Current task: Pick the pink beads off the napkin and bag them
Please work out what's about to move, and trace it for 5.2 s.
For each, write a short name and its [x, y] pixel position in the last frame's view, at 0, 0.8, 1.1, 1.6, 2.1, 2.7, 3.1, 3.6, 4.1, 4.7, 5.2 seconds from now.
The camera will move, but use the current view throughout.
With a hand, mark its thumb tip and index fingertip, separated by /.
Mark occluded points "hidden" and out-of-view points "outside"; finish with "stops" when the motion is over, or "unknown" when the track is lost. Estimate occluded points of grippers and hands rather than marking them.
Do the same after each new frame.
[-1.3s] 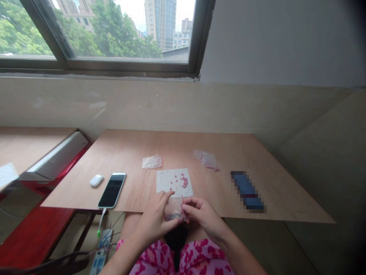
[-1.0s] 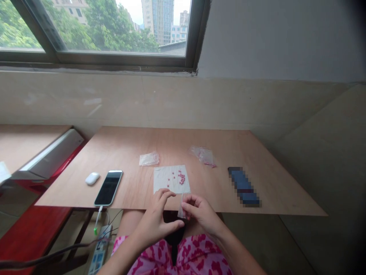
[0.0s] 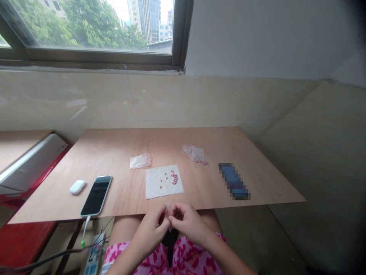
small clear zip bag: [169, 210] [171, 215] [169, 216] [167, 220] [164, 214] [162, 217] [163, 219] [155, 201] [159, 176] [161, 175] [146, 161]
left hand: [168, 218]/[165, 224] [169, 217]/[167, 225] [166, 215]/[162, 226] [176, 227]/[174, 201] [175, 216]/[173, 211] [169, 221]/[172, 213] [171, 226]/[171, 215] [163, 201]/[161, 193] [162, 181]/[157, 175] [164, 179]/[162, 171] [142, 153]/[148, 156]
right hand: [170, 219]/[172, 221] [172, 222]/[175, 221] [174, 218]/[172, 221] [178, 216]/[167, 221] [180, 217]/[171, 223] [173, 222]/[162, 221] [174, 230]/[161, 224] [178, 195]/[174, 190] [178, 167]/[172, 163] stops

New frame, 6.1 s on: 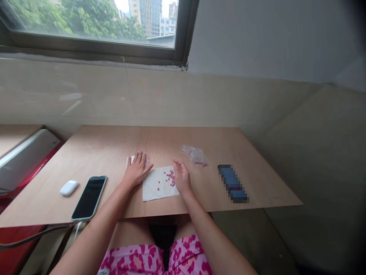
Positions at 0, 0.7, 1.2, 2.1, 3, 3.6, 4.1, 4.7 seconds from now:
small clear zip bag: hidden [198, 157] [199, 162] [169, 223] [168, 222] [169, 221] [170, 222] [169, 227]
left hand: [152, 165]/[147, 154] [147, 162]/[144, 152] [156, 187]/[157, 188] [172, 220]/[171, 222] [169, 223]/[166, 236] [167, 227]/[164, 236] [168, 228]/[165, 239] [178, 237]/[175, 211]

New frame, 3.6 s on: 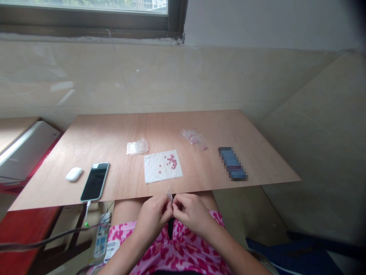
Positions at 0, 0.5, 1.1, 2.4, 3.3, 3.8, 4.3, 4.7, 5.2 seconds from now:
small clear zip bag: [170, 199] [171, 200] [170, 204] [172, 210] [161, 194] [157, 161] [162, 158] [148, 150] [136, 145]
left hand: [169, 204]/[166, 212] [170, 205]/[167, 214] [179, 212]/[176, 190] [170, 223]/[175, 210] [170, 198]/[170, 196] [159, 166]/[157, 158] [157, 163]/[161, 157] [155, 153]/[154, 146] [129, 132]/[136, 132]
right hand: [176, 206]/[178, 212] [175, 205]/[175, 207] [176, 202]/[171, 205] [181, 216]/[173, 204] [182, 192]/[174, 189] [174, 160]/[173, 149] [170, 163]/[166, 149] [171, 163]/[169, 148] [171, 163]/[169, 149]

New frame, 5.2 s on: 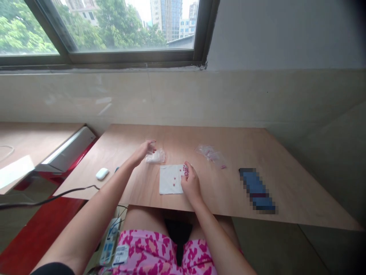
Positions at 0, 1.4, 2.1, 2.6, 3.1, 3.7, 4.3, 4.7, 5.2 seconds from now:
small clear zip bag: hidden [212, 153] [216, 186] [189, 206] [189, 200] [190, 217] [185, 219] [186, 221] [185, 223]
left hand: [151, 142]/[156, 142] [167, 163]/[162, 151] [169, 179]/[169, 169] [180, 205]/[180, 201] [179, 199]/[180, 191] [188, 214]/[184, 209] [190, 220]/[185, 231] [183, 222]/[183, 233] [184, 223]/[181, 231]
right hand: [186, 177]/[185, 162] [218, 155]/[214, 152] [217, 184]/[214, 184] [199, 208]/[199, 206] [199, 204]/[197, 203] [190, 218]/[191, 221] [184, 225]/[188, 227] [187, 227]/[187, 230] [187, 229]/[186, 237]

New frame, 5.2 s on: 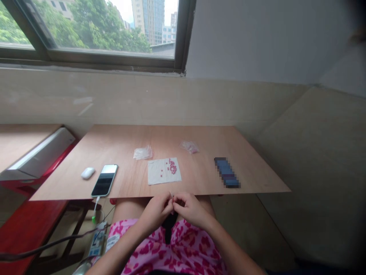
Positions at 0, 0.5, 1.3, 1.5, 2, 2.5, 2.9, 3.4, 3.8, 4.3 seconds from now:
small clear zip bag: [172, 201] [173, 199] [176, 199] [173, 201] [171, 197] [170, 200] [171, 200] [163, 170] [160, 164] [163, 162]
left hand: [172, 201]/[170, 208] [170, 201]/[167, 208] [179, 205]/[177, 186] [181, 205]/[179, 193] [178, 202]/[178, 191] [178, 205]/[179, 199] [175, 207]/[173, 202] [168, 174]/[165, 168] [163, 168]/[161, 160] [164, 166]/[163, 160]
right hand: [174, 205]/[173, 211] [179, 198]/[180, 205] [178, 197]/[175, 197] [181, 201]/[171, 201] [183, 195]/[174, 193] [174, 206]/[168, 206] [172, 211]/[165, 200] [174, 166]/[171, 166] [177, 163]/[173, 156] [174, 166]/[169, 155]

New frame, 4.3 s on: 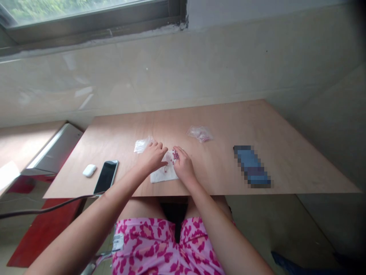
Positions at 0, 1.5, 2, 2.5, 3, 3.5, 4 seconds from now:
small clear zip bag: [166, 156] [148, 145] [148, 146] [148, 143] [144, 146] stops
small clear zip bag: hidden [195, 135] [195, 135] [192, 130] [196, 131] [177, 160] [175, 208]
left hand: [166, 161]/[165, 153] [147, 144]/[147, 137] [153, 151]/[151, 140] [150, 149]/[146, 138] [139, 147]/[138, 142] [171, 168]/[176, 163] [174, 209]/[170, 213]
right hand: [179, 160]/[172, 147] [177, 144]/[174, 144] [171, 152]/[167, 154] [193, 133]/[194, 129] [197, 128]/[196, 130] [184, 155]/[181, 156] [182, 188]/[180, 180]

